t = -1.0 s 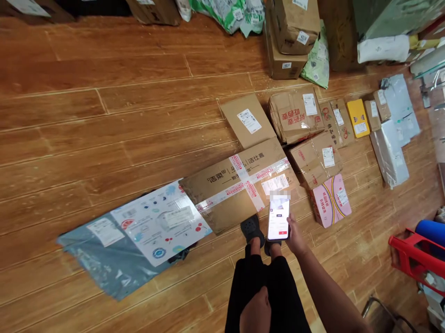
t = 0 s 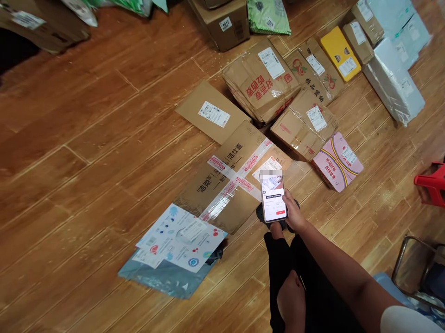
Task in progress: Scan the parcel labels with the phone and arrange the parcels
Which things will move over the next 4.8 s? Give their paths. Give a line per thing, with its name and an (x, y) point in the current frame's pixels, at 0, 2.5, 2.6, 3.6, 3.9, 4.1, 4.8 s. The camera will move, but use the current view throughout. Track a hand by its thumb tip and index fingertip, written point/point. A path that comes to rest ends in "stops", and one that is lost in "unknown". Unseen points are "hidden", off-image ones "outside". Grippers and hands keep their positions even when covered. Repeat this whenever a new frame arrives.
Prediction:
smartphone: (273, 196) (264, 209) (262, 214) (215, 297) (188, 304) (179, 299) (175, 293)
right hand: (279, 196)/(276, 192) (269, 231)/(265, 200) (268, 235)/(262, 203) (222, 310)/(215, 285) (190, 313)/(193, 291) (177, 304)/(184, 285) (185, 313)/(178, 281)

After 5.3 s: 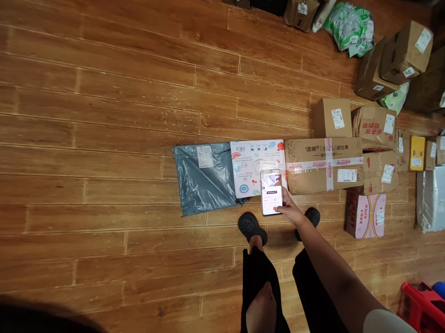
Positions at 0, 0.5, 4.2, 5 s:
smartphone: (272, 192) (273, 195) (360, 181) (361, 182)
right hand: (273, 211)/(274, 187) (269, 208)/(274, 191) (366, 183)/(357, 181) (360, 184)/(357, 182)

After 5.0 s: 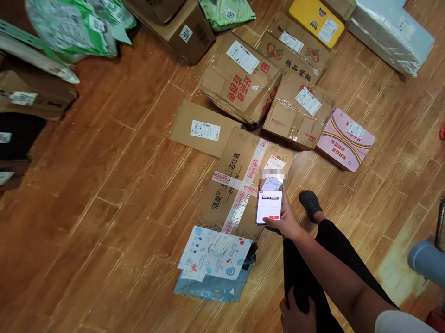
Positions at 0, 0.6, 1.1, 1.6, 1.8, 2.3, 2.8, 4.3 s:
smartphone: (270, 198) (271, 198) (271, 203) (272, 222) (281, 227) (246, 309) (217, 303) (210, 322)
left hand: (301, 299)/(289, 289) (301, 299)/(289, 289) (302, 294)/(290, 286) (306, 291)/(294, 283) (306, 292)/(293, 286) unknown
right hand: (262, 221)/(272, 193) (261, 221)/(272, 193) (267, 231)/(273, 195) (265, 257)/(275, 207) (280, 266)/(282, 214) (242, 305)/(242, 289) (213, 300)/(218, 288) outside/(208, 310)

